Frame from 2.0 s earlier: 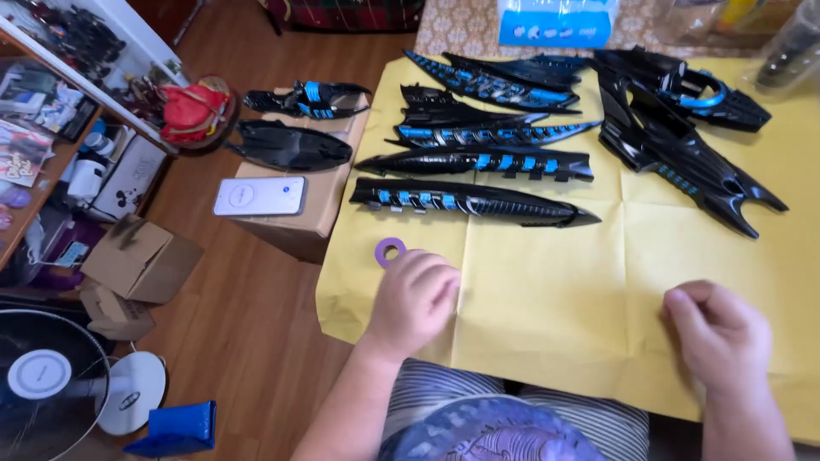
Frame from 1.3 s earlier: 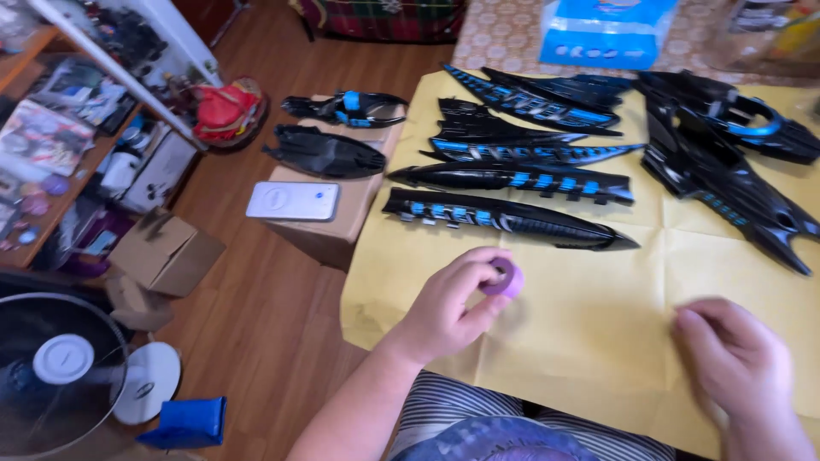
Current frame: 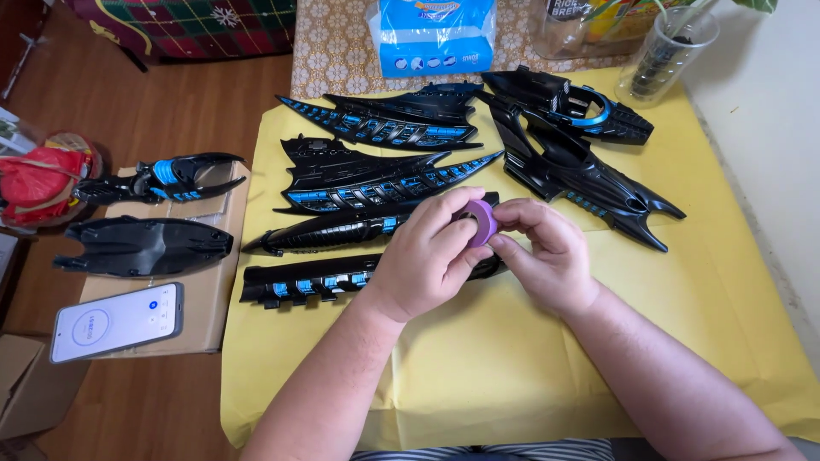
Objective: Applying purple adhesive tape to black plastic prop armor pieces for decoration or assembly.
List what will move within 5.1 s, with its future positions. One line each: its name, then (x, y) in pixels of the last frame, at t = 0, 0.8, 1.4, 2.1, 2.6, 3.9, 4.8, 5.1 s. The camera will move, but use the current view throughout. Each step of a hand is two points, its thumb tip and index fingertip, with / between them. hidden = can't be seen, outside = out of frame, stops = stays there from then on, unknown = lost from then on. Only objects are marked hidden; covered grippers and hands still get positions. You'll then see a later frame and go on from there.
purple tape roll: (478, 223) (480, 222) (485, 226) (472, 226) (467, 220) (637, 374) (555, 412) (546, 418)
long pointed black armor piece with blue stripes: (365, 275) (365, 275) (365, 275) (365, 275) (365, 275) (436, 313) (501, 305) (501, 305)
left hand: (499, 246)/(477, 232) (500, 248)/(479, 229) (504, 245)/(482, 231) (496, 246)/(469, 238) (486, 235)/(463, 234) (454, 334)/(438, 302) (557, 441)/(533, 407) (551, 433)/(543, 410)
right hand: (489, 237)/(498, 216) (493, 228)/(497, 209) (507, 215)/(507, 221) (490, 224)/(490, 208) (501, 213)/(506, 219) (656, 331)/(668, 339) (586, 368)/(603, 384) (580, 378)/(595, 394)

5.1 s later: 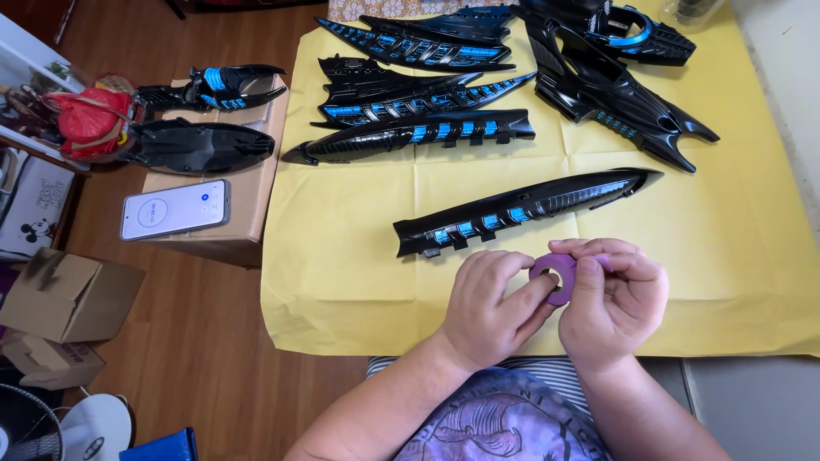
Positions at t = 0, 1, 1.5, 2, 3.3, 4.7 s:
purple tape roll: (553, 279) (434, 283) (378, 224) (376, 236) stops
left hand: (557, 296)/(552, 277) (458, 282)/(430, 301) (395, 214)/(373, 238) (394, 224)/(371, 253) stops
right hand: (589, 255)/(602, 267) (581, 254)/(585, 270) (566, 172)/(576, 181) (546, 185)/(555, 192) (545, 185)/(548, 193) (545, 186)/(548, 193)

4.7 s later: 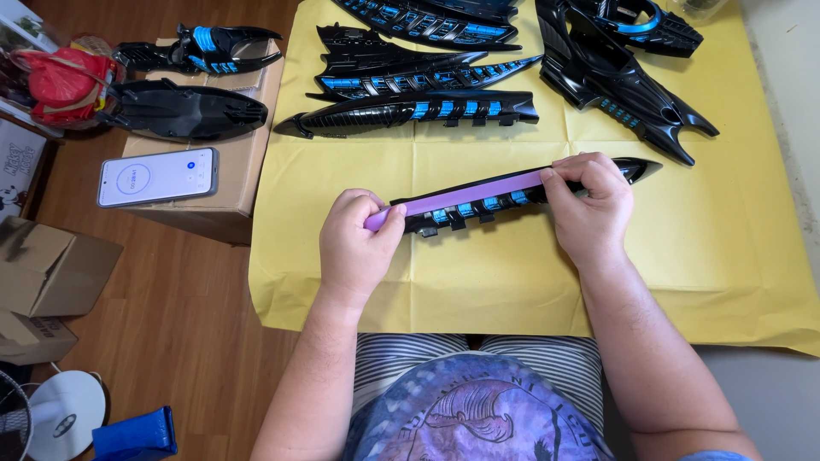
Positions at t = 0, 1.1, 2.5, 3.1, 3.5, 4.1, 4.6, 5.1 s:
purple tape roll: (378, 219) (379, 219) (378, 220) (382, 224) (387, 223) (356, 224) (330, 224) (412, 286)
left hand: (396, 211)/(375, 232) (397, 212)/(376, 233) (397, 214)/(375, 233) (396, 212)/(386, 203) (397, 213)/(394, 217) (392, 214)/(394, 221) (344, 212)/(342, 213) (418, 292)/(428, 272)
right hand: (549, 172)/(551, 180) (546, 172)/(551, 181) (486, 227)/(503, 175) (415, 206)/(424, 191) (414, 203)/(425, 194) (415, 206)/(426, 195) (402, 201)/(424, 193) (455, 299)/(454, 263)

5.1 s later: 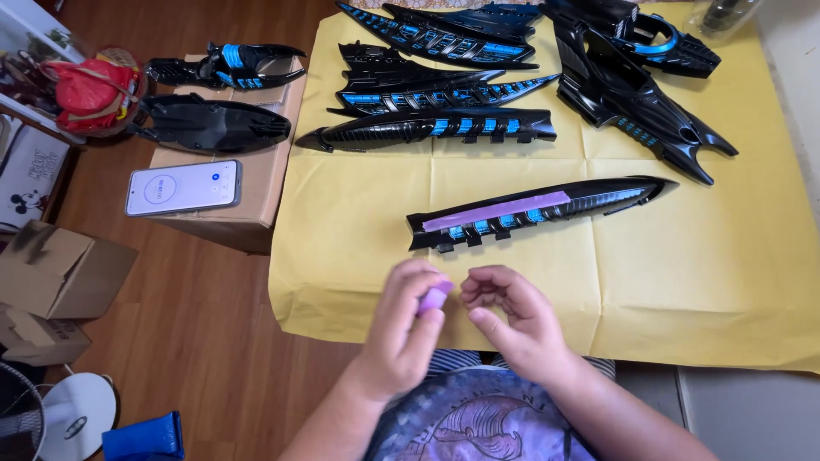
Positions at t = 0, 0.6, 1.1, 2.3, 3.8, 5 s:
purple tape roll: (433, 298) (492, 315) (582, 279) (597, 278) (584, 260) (586, 257)
long pointed black armor piece with blue stripes: (537, 209) (537, 209) (537, 209) (553, 202) (562, 215) (551, 217)
left hand: (439, 304)/(449, 284) (499, 342)/(500, 276) (467, 258)/(460, 217) (549, 239)/(574, 188) (526, 252)/(543, 206) (459, 272)/(451, 240)
right hand: (474, 312)/(473, 275) (507, 297)/(505, 297) (610, 255)/(610, 263) (623, 256)/(626, 261) (599, 243)/(602, 247) (604, 245)/(606, 246)

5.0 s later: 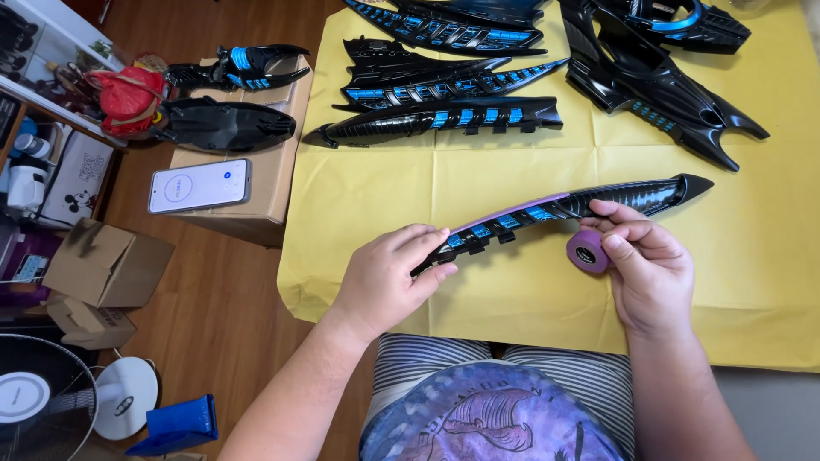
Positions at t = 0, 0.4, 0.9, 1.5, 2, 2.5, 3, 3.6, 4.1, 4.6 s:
purple tape roll: (588, 251) (587, 250) (577, 224) (563, 239) (522, 304) (492, 306) (401, 263) (381, 264) (395, 281) (405, 280)
long pointed black armor piece with blue stripes: (553, 210) (555, 209) (546, 182) (531, 196) (524, 189) stops
left hand: (453, 266)/(446, 235) (446, 260)/(442, 221) (443, 257)/(435, 209) (440, 257)/(434, 219) (531, 342)/(524, 291) (519, 310)/(490, 314) (420, 254)/(401, 278) (399, 255)/(381, 272) (422, 276)/(393, 288) (426, 271)/(422, 271)
right hand: (608, 239)/(610, 239) (607, 237)/(610, 239) (597, 207)/(599, 211) (575, 225)/(580, 230) (538, 287)/(548, 287) (565, 261)/(569, 266) (573, 223)/(583, 224) (529, 231)/(534, 225) (542, 241)/(546, 233) (547, 243)/(553, 237)

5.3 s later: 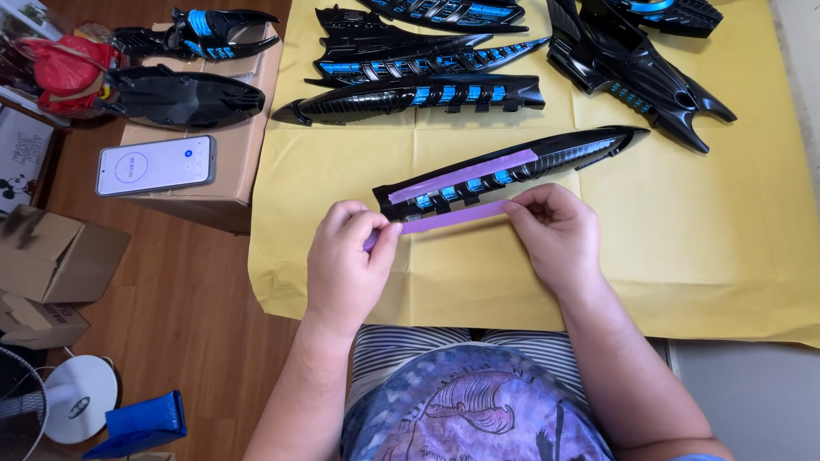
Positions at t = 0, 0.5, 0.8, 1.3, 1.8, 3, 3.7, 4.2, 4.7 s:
purple tape roll: (372, 238) (374, 231) (376, 231) (377, 230) (377, 231) (380, 229) stops
right hand: (511, 204)/(516, 201) (508, 196)/(513, 192) (509, 194)/(514, 191) (508, 192)/(514, 189) (508, 191)/(514, 190) (507, 188)/(512, 185) (482, 188)/(491, 151) (460, 199)/(458, 156) (419, 211)/(409, 170)

